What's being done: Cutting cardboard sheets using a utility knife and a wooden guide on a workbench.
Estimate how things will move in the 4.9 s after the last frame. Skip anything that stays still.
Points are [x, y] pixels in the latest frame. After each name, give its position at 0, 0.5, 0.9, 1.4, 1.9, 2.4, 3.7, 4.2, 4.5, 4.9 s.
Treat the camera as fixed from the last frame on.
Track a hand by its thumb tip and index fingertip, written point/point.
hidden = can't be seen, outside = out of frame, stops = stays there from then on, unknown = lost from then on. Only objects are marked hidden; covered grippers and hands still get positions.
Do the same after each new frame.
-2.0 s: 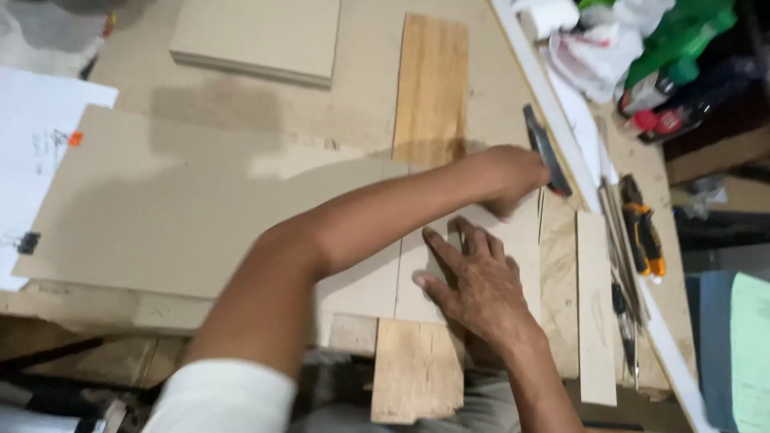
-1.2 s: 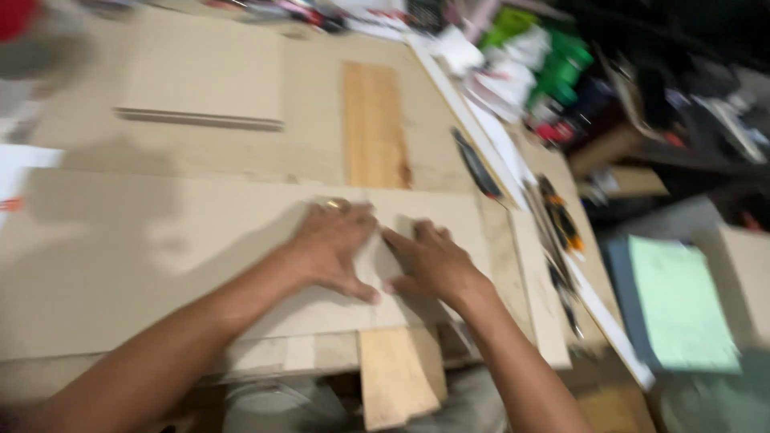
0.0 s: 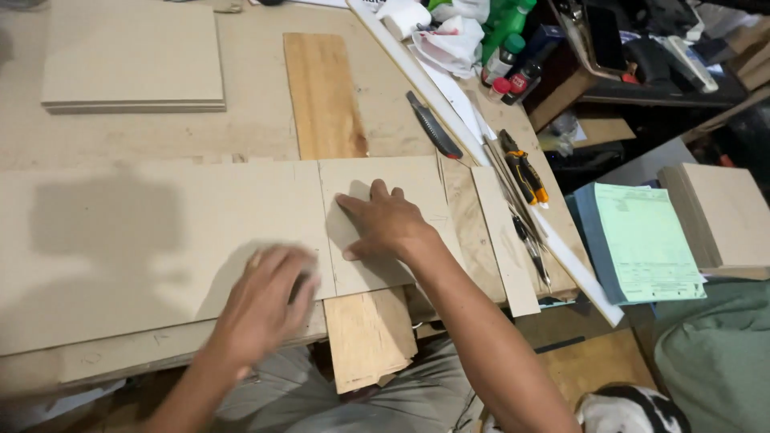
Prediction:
narrow cardboard strip: [505, 241] [505, 241] [501, 234] [404, 230] [336, 221] [270, 253] [213, 292] [295, 233] [292, 233] [303, 227]
left hand: [314, 281]/[314, 278] [335, 256]/[333, 205] [339, 272]/[333, 211] [339, 274]/[344, 168] [318, 265]/[332, 197] [241, 334]/[278, 216] [170, 313]/[163, 265] [271, 224]/[247, 165] [282, 293]/[287, 215] [297, 287]/[297, 214]
right hand: [349, 255]/[338, 198] [363, 253]/[368, 210] [499, 295]/[525, 280] [438, 284]/[443, 262] [374, 239]/[371, 217] [363, 262]/[356, 211] [362, 283]/[356, 212] [363, 281]/[353, 213] stops

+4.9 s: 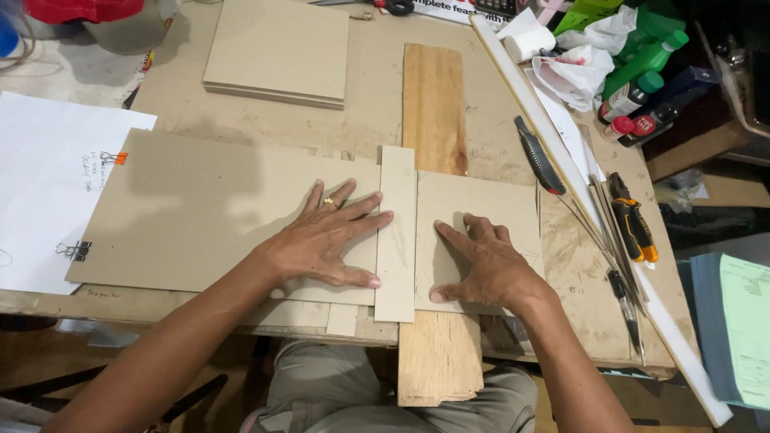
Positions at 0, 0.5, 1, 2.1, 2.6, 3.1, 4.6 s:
left hand: [382, 290]/[392, 219] [381, 290]/[394, 218] [410, 295]/[419, 219] [406, 336]/[404, 329] [347, 407]/[351, 402] [351, 269]/[366, 218] [380, 294]/[407, 216]

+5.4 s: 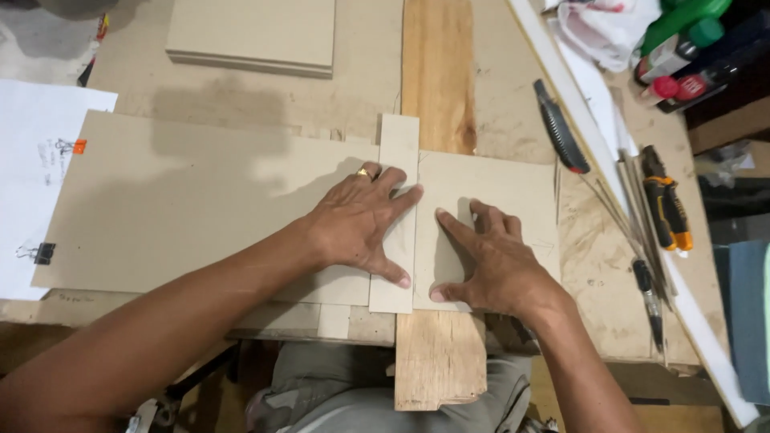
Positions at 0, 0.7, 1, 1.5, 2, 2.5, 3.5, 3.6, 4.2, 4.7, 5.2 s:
black utility knife: [561, 129] [561, 129] [561, 129] [561, 129] [561, 129] [561, 129] [561, 129] [561, 129] [561, 129] [559, 104] [477, 234]
square cardboard template: [486, 233] [486, 233] [486, 233] [486, 233] [486, 233] [486, 233] [486, 233] [486, 233] [531, 241] [525, 244] [525, 244]
left hand: [407, 287]/[420, 194] [384, 285]/[402, 185] [390, 283]/[405, 181] [392, 288]/[406, 175] [373, 296]/[385, 184] [380, 297]/[395, 179] [394, 289]/[406, 178] [395, 284]/[405, 178] [392, 275]/[403, 175] [387, 271]/[403, 168] [379, 284]/[393, 162]
right hand: [442, 298]/[442, 216] [444, 297]/[443, 219] [449, 284]/[452, 209] [630, 294]/[617, 272] [576, 324]/[567, 313] [570, 315]/[559, 307] [551, 319]/[555, 316] [563, 311]/[561, 315] [614, 256]/[632, 251] [559, 129]/[574, 96] [481, 239]/[467, 244]

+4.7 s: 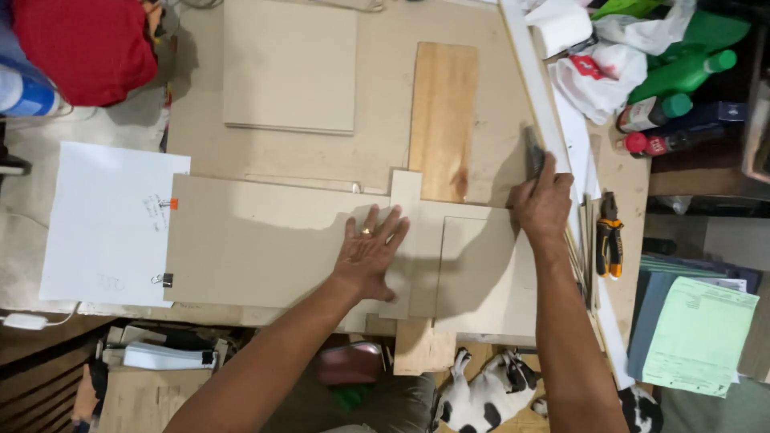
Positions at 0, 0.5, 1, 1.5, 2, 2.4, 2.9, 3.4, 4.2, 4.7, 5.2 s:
black utility knife: [535, 162] [449, 291] [435, 270] [420, 233] [420, 228] [419, 225] [417, 258] [408, 312] [426, 309] [418, 230] [417, 225]
left hand: [390, 303]/[405, 224] [386, 305]/[399, 218] [384, 309]/[400, 217] [385, 302]/[402, 220] [382, 301]/[402, 219] [378, 298]/[401, 218] [372, 294]/[403, 220] [387, 309]/[402, 218] [391, 309]/[403, 214] [381, 302]/[401, 219] [381, 300]/[401, 217]
right hand: [532, 183]/[549, 156] [451, 295]/[443, 293] [433, 280]/[432, 264] [421, 238]/[432, 217] [418, 235]/[430, 216] [417, 238]/[427, 217] [412, 277]/[425, 246] [403, 337]/[418, 306] [420, 329]/[437, 303] [417, 244]/[430, 217] [412, 242]/[424, 215]

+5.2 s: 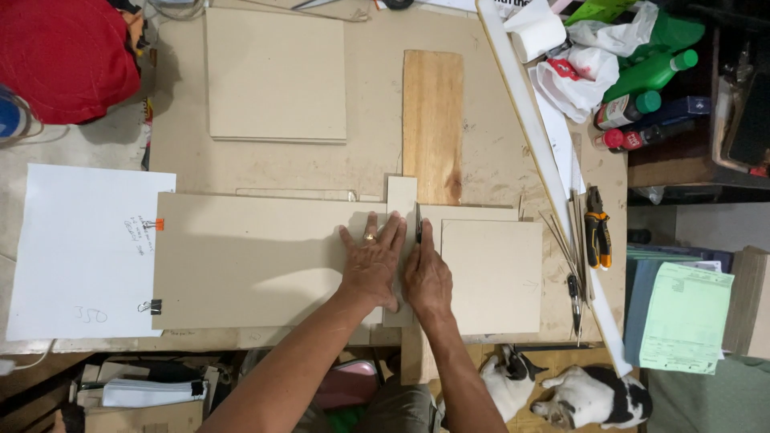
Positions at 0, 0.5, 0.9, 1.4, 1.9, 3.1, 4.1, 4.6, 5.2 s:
black utility knife: [419, 231] [419, 254] [416, 320] [417, 359] [422, 239] [418, 303] [427, 246] [420, 236] [419, 297]
right hand: [415, 248]/[424, 221] [417, 275]/[422, 245] [414, 347]/[424, 314] [414, 386]/[426, 354] [420, 254]/[430, 225] [419, 333]/[423, 296] [421, 263]/[431, 235] [417, 250]/[424, 222] [417, 324]/[420, 289]

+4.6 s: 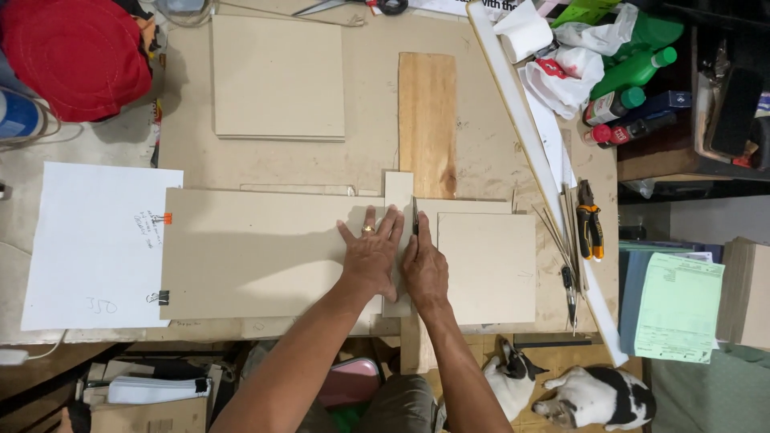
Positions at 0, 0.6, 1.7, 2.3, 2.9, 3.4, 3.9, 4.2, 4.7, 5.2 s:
black utility knife: [416, 226] [416, 285] [425, 255] [415, 225] [419, 225] [415, 225] [417, 267] [412, 331] [418, 349] [422, 235]
right hand: [414, 240]/[420, 214] [415, 310]/[418, 278] [420, 277]/[428, 246] [413, 239]/[417, 213] [417, 240]/[423, 214] [415, 241]/[418, 216] [417, 283]/[418, 256] [413, 355]/[419, 322] [417, 375]/[426, 343] [419, 253]/[426, 228]

